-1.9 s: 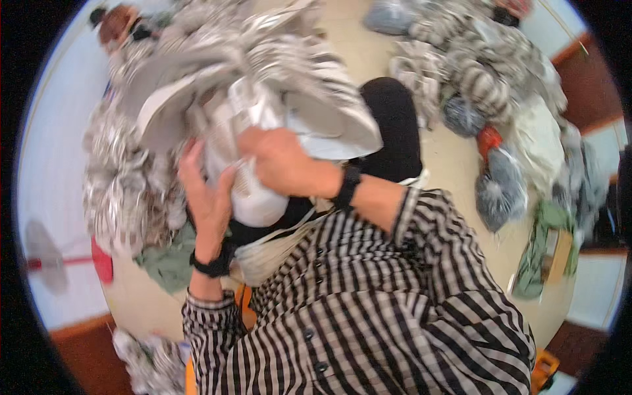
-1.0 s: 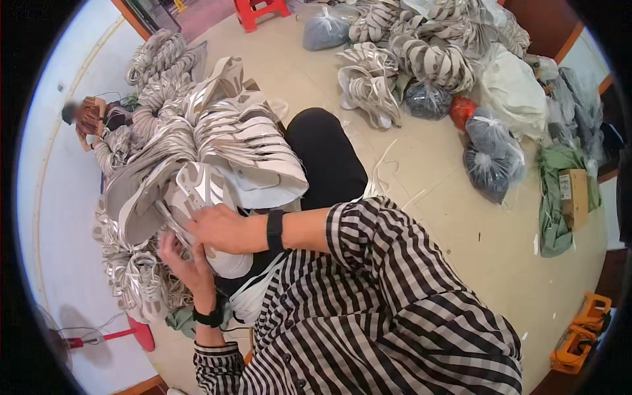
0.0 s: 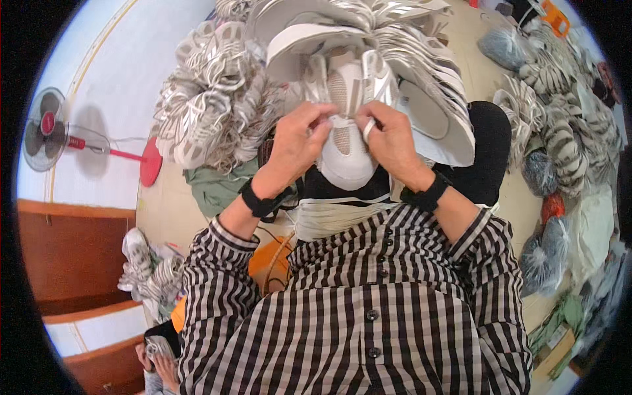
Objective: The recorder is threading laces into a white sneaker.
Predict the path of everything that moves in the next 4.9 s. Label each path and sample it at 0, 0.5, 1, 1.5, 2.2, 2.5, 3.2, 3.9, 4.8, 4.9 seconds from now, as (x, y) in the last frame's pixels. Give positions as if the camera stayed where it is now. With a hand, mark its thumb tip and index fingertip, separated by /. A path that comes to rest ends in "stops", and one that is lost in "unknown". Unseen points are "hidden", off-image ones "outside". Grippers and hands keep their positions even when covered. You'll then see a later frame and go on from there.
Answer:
white and beige sneaker upper: (347, 123) (352, 121) (348, 113) (348, 121) (355, 115) (355, 116) (352, 114) (352, 114) (341, 110) (341, 111)
white shoelace: (346, 120) (356, 117) (322, 111) (313, 124) (392, 114) (388, 111) (340, 114) (381, 118) (389, 170) (386, 174)
left hand: (328, 126)/(333, 110) (345, 118)/(340, 109) (278, 110)/(275, 106) (121, 226)/(117, 227) (329, 126)/(327, 117) (322, 119)/(318, 114) (230, 164)/(227, 152) (259, 136)/(264, 124) (338, 133)/(340, 117) (333, 130)/(337, 117)
right hand: (364, 122)/(361, 120) (368, 113)/(362, 113) (360, 97)/(354, 104) (372, 98)/(371, 117) unknown

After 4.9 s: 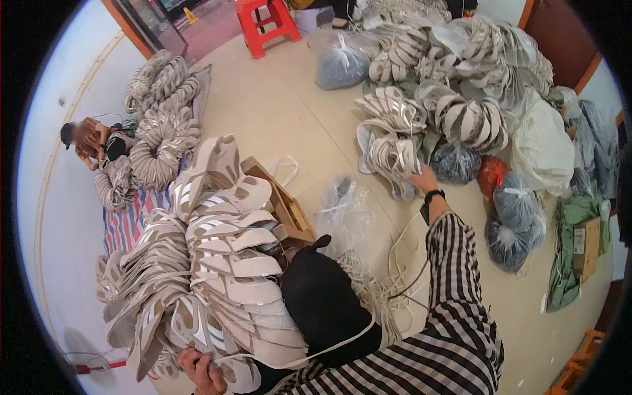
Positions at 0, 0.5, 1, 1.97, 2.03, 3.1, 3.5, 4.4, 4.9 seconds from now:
white and beige sneaker upper: (209, 344) (202, 343) (195, 342) (210, 336) (210, 336) (209, 337) (208, 340) stops
white shoelace: (272, 364) (302, 372) (296, 366) (285, 355) (284, 354) (281, 359) (273, 356) (209, 349) (215, 337)
small bundle of shoe uppers: (391, 140) (386, 143) (374, 144) (368, 241) (368, 253) (208, 246) stops
left hand: (214, 365)/(209, 354) (212, 367)/(208, 357) (210, 372)/(207, 362) (217, 363)/(211, 351) (217, 362)/(211, 350) (216, 363)/(213, 353) (215, 361)/(211, 352) (201, 359)/(195, 356) (199, 362)/(194, 357)
right hand: (406, 177)/(418, 168) (382, 181)/(394, 174) (383, 181)/(389, 175) (440, 172)/(437, 163) (441, 181)/(439, 172) (382, 204)/(381, 206) (362, 230)/(360, 235) (258, 355)/(242, 351) (345, 269)/(340, 251)

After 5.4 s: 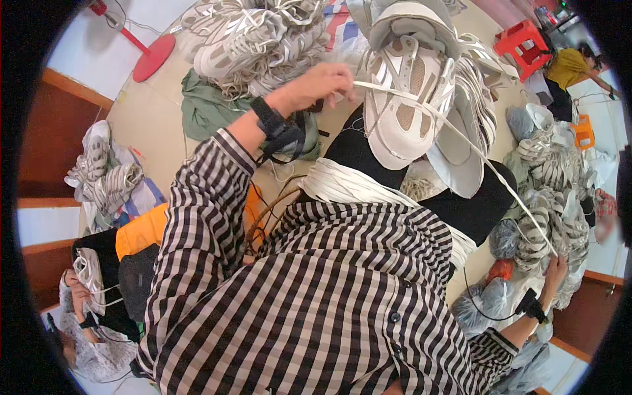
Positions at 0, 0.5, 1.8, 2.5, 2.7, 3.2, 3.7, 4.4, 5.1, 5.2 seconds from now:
white shoelace: (420, 102) (412, 96) (390, 98) (396, 97) (397, 98) (413, 105) (413, 106) (415, 103) (411, 107) (410, 107)
left hand: (351, 88)/(349, 91) (277, 65)/(279, 52) (87, 157)/(85, 160) (140, 73)/(141, 68) (259, 58)/(263, 53) (397, 90)/(404, 85) (395, 93)/(402, 77) (389, 76)/(411, 72) (398, 93)/(401, 86) (394, 94)/(398, 86)
right hand: (556, 254)/(554, 252) (562, 290)/(563, 285) (439, 110)/(439, 113) (440, 114)/(444, 116) (437, 113)/(438, 113) (434, 114)/(433, 118) (434, 114)/(434, 118) (454, 121)/(449, 112) (438, 112)/(432, 96) (437, 113)/(432, 98)

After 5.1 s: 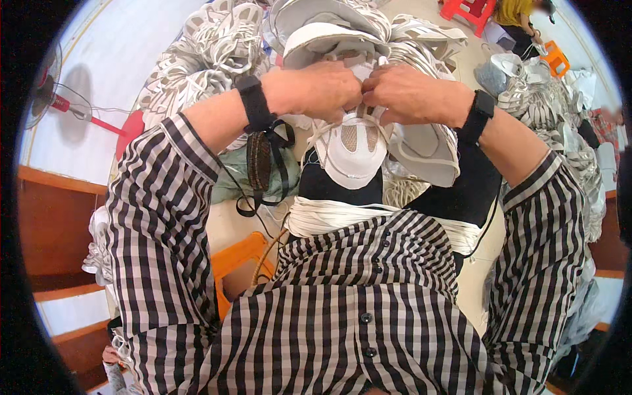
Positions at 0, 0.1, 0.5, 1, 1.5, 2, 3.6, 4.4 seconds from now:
white and beige sneaker upper: (354, 126) (353, 127) (352, 129) (354, 129) (346, 127) (341, 130) (339, 126) (343, 130)
white shoelace: (355, 120) (355, 121) (355, 121) (358, 120) (360, 112) (341, 114) stops
left hand: (337, 113)/(338, 104) (334, 115)/(336, 106) (339, 122)/(342, 110) (346, 117)/(347, 109) (329, 114)/(323, 108) (325, 109)/(314, 106) (339, 66)/(341, 70) (337, 78)/(339, 79)
right hand: (384, 114)/(372, 100) (384, 115)/(373, 102) (380, 115)/(381, 107) (373, 114)/(377, 108) (354, 62)/(356, 73) (340, 65)/(339, 77) (345, 65)/(343, 65) (344, 72)/(344, 75)

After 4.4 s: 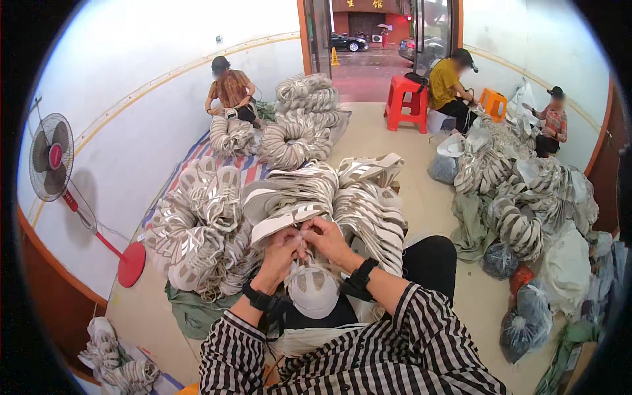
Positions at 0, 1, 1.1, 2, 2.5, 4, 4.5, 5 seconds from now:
white shoelace: (308, 265) (301, 267) (302, 264) (294, 276) (307, 264) stops
left hand: (299, 237)/(301, 237) (248, 83)/(243, 76) (262, 80)/(259, 70) (297, 185)/(304, 162) (333, 299)/(334, 295) (307, 287)/(304, 277) (292, 291)/(291, 291) (268, 255)/(268, 252)
right hand: (303, 232)/(303, 233) (303, 228)/(300, 233) (312, 220)/(300, 233) (304, 239)/(312, 260) (316, 181)/(319, 195) (322, 158)/(332, 190) (319, 163)/(326, 191) (331, 152)/(334, 179)

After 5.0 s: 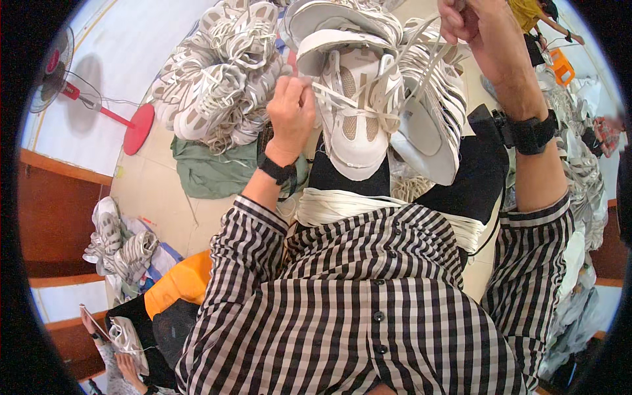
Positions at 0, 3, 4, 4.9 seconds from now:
white shoelace: (370, 107) (392, 78) hidden hidden
left hand: (307, 89)/(309, 83) (365, 117)/(370, 111) (361, 133)/(372, 127) (343, 111)/(346, 101)

